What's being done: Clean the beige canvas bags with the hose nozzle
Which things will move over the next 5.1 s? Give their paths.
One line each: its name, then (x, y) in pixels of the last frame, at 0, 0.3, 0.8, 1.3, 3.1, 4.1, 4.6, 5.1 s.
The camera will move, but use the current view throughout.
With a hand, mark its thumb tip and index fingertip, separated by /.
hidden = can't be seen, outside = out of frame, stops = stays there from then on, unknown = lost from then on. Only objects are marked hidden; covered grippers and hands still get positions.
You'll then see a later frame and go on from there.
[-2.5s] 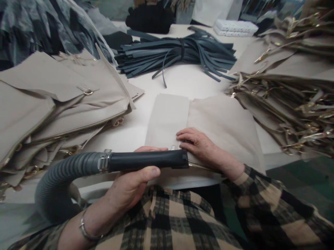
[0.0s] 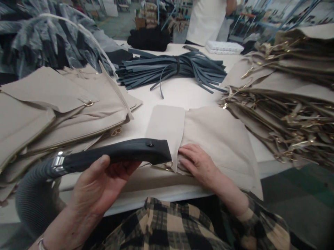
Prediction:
black nozzle on gray ribbed hose: (119, 152) (126, 153) (149, 147) (147, 153) hidden hidden hidden (144, 156)
beige canvas bag with gold rings: (204, 144) (204, 145) (207, 145) (209, 150) (199, 142) (194, 142) (188, 133) (191, 125)
left hand: (107, 153)/(114, 146) (126, 156)/(129, 146) (162, 152)/(157, 141) (160, 155)/(159, 146) unknown
right hand: (183, 157)/(178, 153) (170, 164)/(172, 150) (169, 166)/(174, 140) (177, 159)/(176, 143) (238, 122)/(226, 123) (224, 168)/(214, 168) (205, 136)/(201, 139) (202, 130)/(188, 135)

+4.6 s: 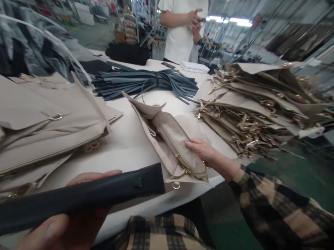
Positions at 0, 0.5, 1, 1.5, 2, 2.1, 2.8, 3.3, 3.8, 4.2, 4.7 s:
black nozzle on gray ribbed hose: hidden (125, 170) (126, 171) (120, 162) (115, 133) (115, 124) (72, 173) (100, 174) (109, 175) (66, 188) (55, 178)
beige canvas bag with gold rings: (170, 142) (172, 134) (175, 134) (168, 139) (161, 155) (160, 156) (158, 149) (159, 148) (160, 147) (157, 154) (158, 145)
right hand: (184, 144)/(182, 146) (181, 138)/(170, 143) (183, 138)/(171, 136) (176, 143)/(167, 144) (159, 163)/(155, 157) (158, 165)/(151, 159) (167, 166)/(157, 171) (161, 165)/(154, 164) (160, 164)/(153, 163) (144, 156)/(145, 162) (139, 153)/(137, 147)

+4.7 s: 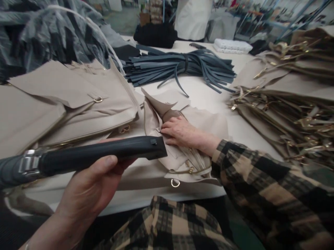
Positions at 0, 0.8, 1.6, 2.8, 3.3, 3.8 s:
black nozzle on gray ribbed hose: (104, 153) (164, 159) (111, 161) (125, 145) (129, 171) (123, 141)
beige canvas bag with gold rings: (184, 135) (183, 137) (186, 143) (216, 139) (210, 134) (205, 129)
left hand: (119, 152)/(117, 143) (176, 162)/(176, 155) (111, 163)/(120, 150) (130, 145)/(129, 137) (131, 177)/(137, 158) (142, 137)/(133, 133)
right hand: (165, 141)/(163, 135) (166, 142)/(164, 140) (156, 130)/(154, 117) (169, 136)/(162, 125) unknown

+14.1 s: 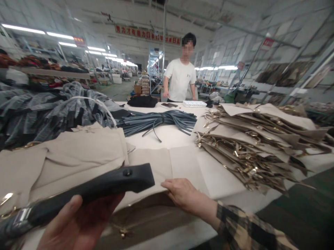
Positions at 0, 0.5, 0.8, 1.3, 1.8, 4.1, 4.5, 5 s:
black nozzle on gray ribbed hose: (94, 190) (144, 158) (155, 155) (154, 158) (162, 153) (163, 190) (164, 185) (161, 190)
beige canvas bag with gold rings: (159, 182) (160, 180) (168, 179) (171, 177) (176, 176) (175, 171) (175, 171) (166, 172)
left hand: (86, 184)/(96, 173) (151, 155)/(147, 155) (163, 152)/(157, 153) (162, 155)/(155, 155) (169, 152)/(163, 152) (173, 192)/(166, 182) (174, 189)/(168, 181) (170, 193)/(166, 186)
right hand: (168, 196)/(163, 193) (169, 176)/(167, 172) (167, 179)/(165, 177) (167, 178)/(166, 178) (177, 180)/(175, 179) (168, 167)/(163, 160) (169, 167)/(166, 162) (193, 194)/(189, 195)

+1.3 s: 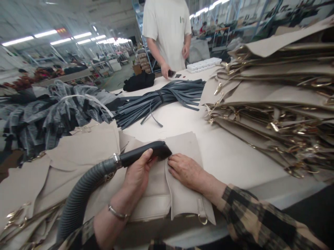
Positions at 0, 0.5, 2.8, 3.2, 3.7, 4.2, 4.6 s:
black nozzle on gray ribbed hose: (145, 153) (149, 147) (150, 199) (154, 190) (152, 195) stops
beige canvas bag with gold rings: (159, 182) (165, 181) (164, 174) (164, 174) (149, 178) (144, 179) (142, 182)
left hand: (153, 148)/(147, 148) (159, 144)/(153, 144) (162, 204)/(159, 184) (166, 195)/(163, 180) (161, 201)/(160, 186) (161, 201)/(160, 188) (161, 199)/(159, 185)
right hand: (169, 169)/(169, 169) (181, 171)/(180, 168) (171, 154)/(165, 147) (172, 154)/(169, 149) (202, 186)/(197, 188) (201, 186)/(200, 189) (208, 189)/(209, 194)

